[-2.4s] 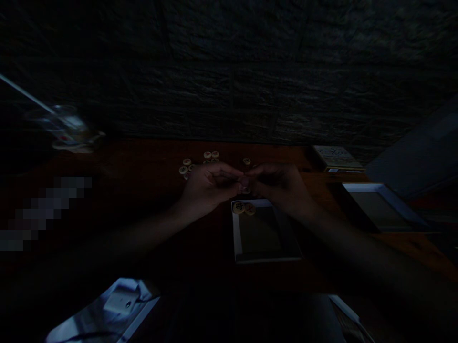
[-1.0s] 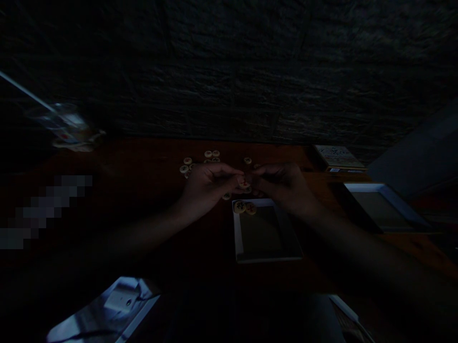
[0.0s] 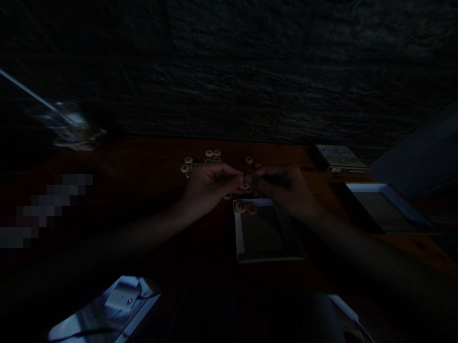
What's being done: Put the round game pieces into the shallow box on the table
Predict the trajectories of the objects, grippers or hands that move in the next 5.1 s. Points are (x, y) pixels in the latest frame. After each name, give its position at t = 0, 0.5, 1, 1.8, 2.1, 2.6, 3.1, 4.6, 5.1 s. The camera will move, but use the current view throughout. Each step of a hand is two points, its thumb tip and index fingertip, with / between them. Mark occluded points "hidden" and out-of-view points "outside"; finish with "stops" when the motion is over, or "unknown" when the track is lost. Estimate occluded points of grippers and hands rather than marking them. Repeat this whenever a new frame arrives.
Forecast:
left hand: (251, 177)/(245, 179) (247, 176)/(246, 170) (252, 189)/(248, 175) (246, 175)/(246, 169) (245, 174)/(245, 166) (247, 178)/(245, 164) (250, 182)/(247, 166) (249, 178)/(250, 178) (249, 177)/(251, 180)
right hand: (244, 181)/(244, 185) (247, 177)/(242, 174) (244, 185)/(245, 179) (245, 184)/(242, 175) (248, 177)/(243, 172) (248, 173)/(243, 172) (247, 182)/(244, 172) (245, 186)/(242, 170) (245, 187)/(241, 170)

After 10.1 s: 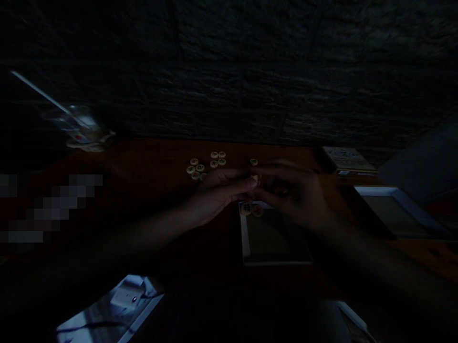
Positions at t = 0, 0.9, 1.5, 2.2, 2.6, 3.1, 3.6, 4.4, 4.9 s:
left hand: (258, 181)/(264, 178) (257, 176)/(257, 168) (260, 189)/(259, 174) stops
right hand: (252, 193)/(248, 171) (256, 180)/(250, 178) (257, 174)/(258, 187) (250, 187)/(252, 183) (253, 183)/(249, 187) (251, 187)/(249, 178) (253, 181)/(248, 180) (251, 188)/(251, 182) (251, 189)/(254, 180)

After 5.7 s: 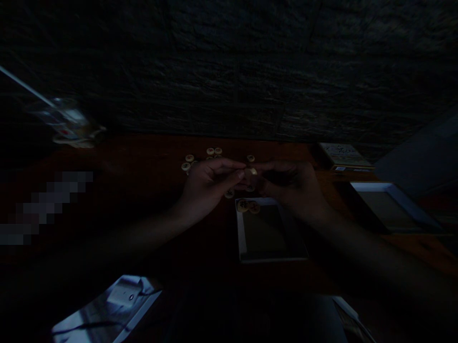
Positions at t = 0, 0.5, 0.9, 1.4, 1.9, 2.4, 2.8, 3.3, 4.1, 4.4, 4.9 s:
round wooden game piece with red character: (251, 174) (252, 173) (251, 173) (248, 173) (250, 176) (253, 180) (255, 204) stops
left hand: (249, 171)/(247, 168) (251, 173)/(250, 165) (249, 170)/(250, 162) (249, 170)/(254, 168) (251, 173)/(246, 163) (240, 166)/(244, 166) (246, 173)/(250, 171) (246, 174)/(249, 172) (247, 175)/(250, 173) (242, 169)/(246, 168) (220, 149)/(224, 158)
right hand: (249, 182)/(247, 171) (249, 188)/(246, 167) (253, 184)/(249, 169) (253, 186)/(245, 169) (250, 186)/(251, 173) (258, 191)/(252, 181) (266, 212)/(259, 208) (261, 212)/(251, 210) (259, 211)/(253, 208) (265, 180)/(265, 179) (301, 140)/(300, 149)

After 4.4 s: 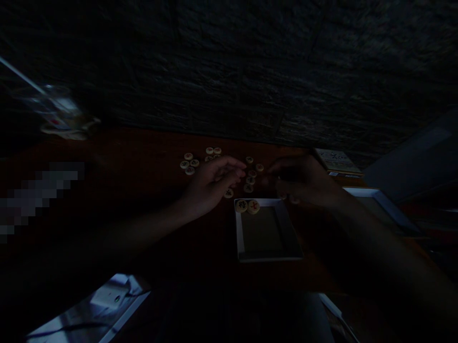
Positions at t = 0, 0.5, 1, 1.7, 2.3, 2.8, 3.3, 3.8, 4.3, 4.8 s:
round wooden game piece with dark character: (218, 158) (218, 158) (218, 158) (218, 158) (218, 158) (218, 159) (220, 148) (252, 158) (261, 169) (263, 171)
left hand: (243, 170)/(246, 169) (222, 149)/(225, 158) (224, 151)/(227, 160) (216, 149)/(220, 151) (192, 136)/(200, 136) (220, 160)/(224, 159) (225, 152)/(227, 147) (257, 158)/(256, 153) (265, 171)/(265, 162) (260, 172)/(260, 162)
right hand: (264, 181)/(264, 181) (299, 145)/(297, 154) (287, 156)/(283, 160) (282, 160)/(277, 164) (275, 163)/(268, 164) (272, 165)/(268, 166) (271, 166)/(265, 165) (268, 161)/(259, 161) (261, 166)/(260, 169) (260, 169)/(259, 169)

